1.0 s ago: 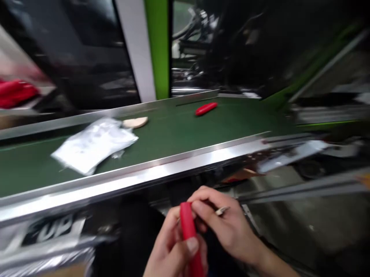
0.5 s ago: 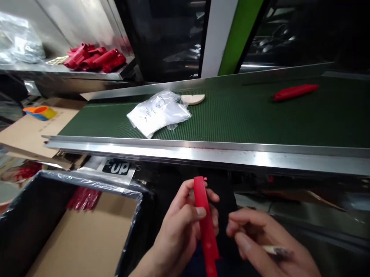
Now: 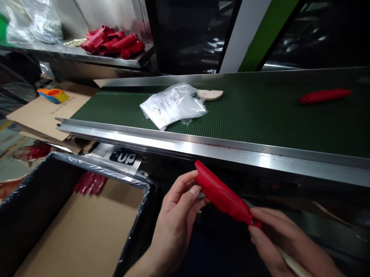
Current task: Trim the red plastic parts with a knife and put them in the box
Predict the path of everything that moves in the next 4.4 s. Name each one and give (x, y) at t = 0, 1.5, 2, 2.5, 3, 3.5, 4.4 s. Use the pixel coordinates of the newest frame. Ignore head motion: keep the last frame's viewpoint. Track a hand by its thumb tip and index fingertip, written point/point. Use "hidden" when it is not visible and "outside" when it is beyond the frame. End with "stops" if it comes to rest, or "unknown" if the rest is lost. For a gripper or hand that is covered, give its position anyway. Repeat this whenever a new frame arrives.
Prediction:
red plastic part: (225, 196) (215, 176) (243, 117) stops
red plastic part: (325, 96) (325, 96) (301, 96) (311, 78) (188, 221) (193, 253) (195, 257)
trimming knife with pale handle: (294, 264) (292, 227) (311, 88) outside (255, 243) (211, 213) (212, 218)
left hand: (198, 185)/(200, 174) (177, 186)/(176, 183) unknown
right hand: (254, 226)/(253, 210) (255, 189)/(248, 172) (288, 98)/(296, 94) (346, 61)/(342, 75) (230, 247)/(225, 204) (242, 227)/(211, 218) (240, 234)/(212, 222)

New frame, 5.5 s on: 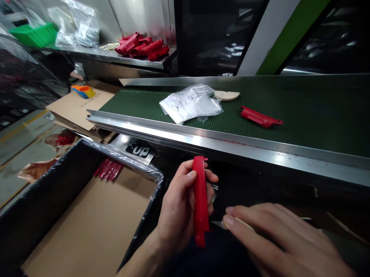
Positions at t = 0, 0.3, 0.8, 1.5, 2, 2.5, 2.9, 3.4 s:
red plastic part: (200, 200) (198, 197) (207, 208) (211, 214) (211, 215) (214, 233) (211, 238) (222, 248)
trimming knife with pale handle: (242, 225) (229, 229) (237, 187) (233, 187) (235, 197) (247, 198) (242, 200) (265, 178)
left hand: (197, 171)/(205, 168) (194, 170)/(202, 167) (230, 208)/(216, 193) (232, 229)/(225, 212) (222, 219)/(226, 201) (207, 213)/(237, 218) (202, 212)/(231, 229) (204, 227)/(247, 261)
right hand: (251, 236)/(226, 223) (251, 232)/(227, 225) (252, 200)/(227, 182) (264, 200)/(246, 181) (254, 212)/(234, 195) (266, 212)/(245, 196) (265, 214)/(237, 203) (273, 194)/(258, 180)

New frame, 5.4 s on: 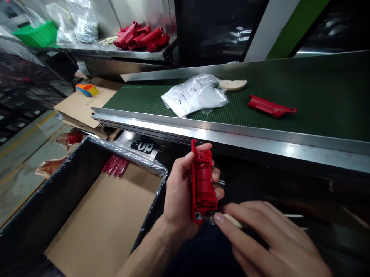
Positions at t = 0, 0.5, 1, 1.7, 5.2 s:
red plastic part: (203, 182) (193, 179) (204, 173) (217, 168) (209, 191)
trimming knife with pale handle: (232, 221) (281, 179) (355, 117) stops
left hand: (192, 153)/(211, 145) (184, 152)/(201, 142) (190, 152)/(197, 145) (191, 171)/(197, 171) (186, 173)/(189, 174)

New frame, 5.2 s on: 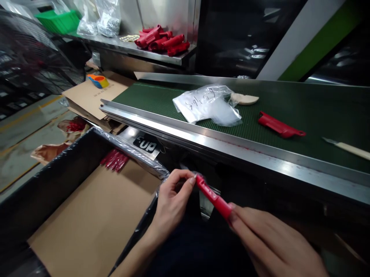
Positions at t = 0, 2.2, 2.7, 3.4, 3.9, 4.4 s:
red plastic part: (280, 126) (280, 126) (280, 126) (226, 179) (226, 198) (224, 200)
red plastic part: (216, 200) (120, 161) hidden hidden hidden hidden
small clear plastic bag: (197, 178) (120, 161) hidden hidden hidden hidden
left hand: (194, 179)/(196, 180) (132, 165)/(128, 162) unknown

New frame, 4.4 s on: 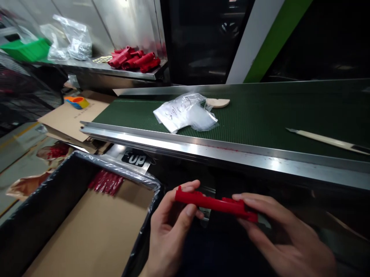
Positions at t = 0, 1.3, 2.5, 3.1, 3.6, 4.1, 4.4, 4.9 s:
red plastic part: (215, 204) (200, 186) (173, 202) (179, 212) (199, 207) (204, 205) (207, 203) (200, 188)
small clear plastic bag: hidden hidden (193, 116) (193, 190) (198, 191) (190, 185) (183, 186) (178, 181)
left hand: (194, 200)/(192, 189) (178, 185)/(181, 186) (173, 188)/(167, 183) (184, 194)/(174, 193) (195, 210)/(196, 189) (181, 188)/(181, 190) (184, 187)/(185, 189) (180, 197)/(183, 195)
right hand: (247, 221)/(243, 203) (226, 187)/(217, 185) (202, 113)/(203, 118) (201, 187)/(203, 198) (200, 213)/(194, 217) unknown

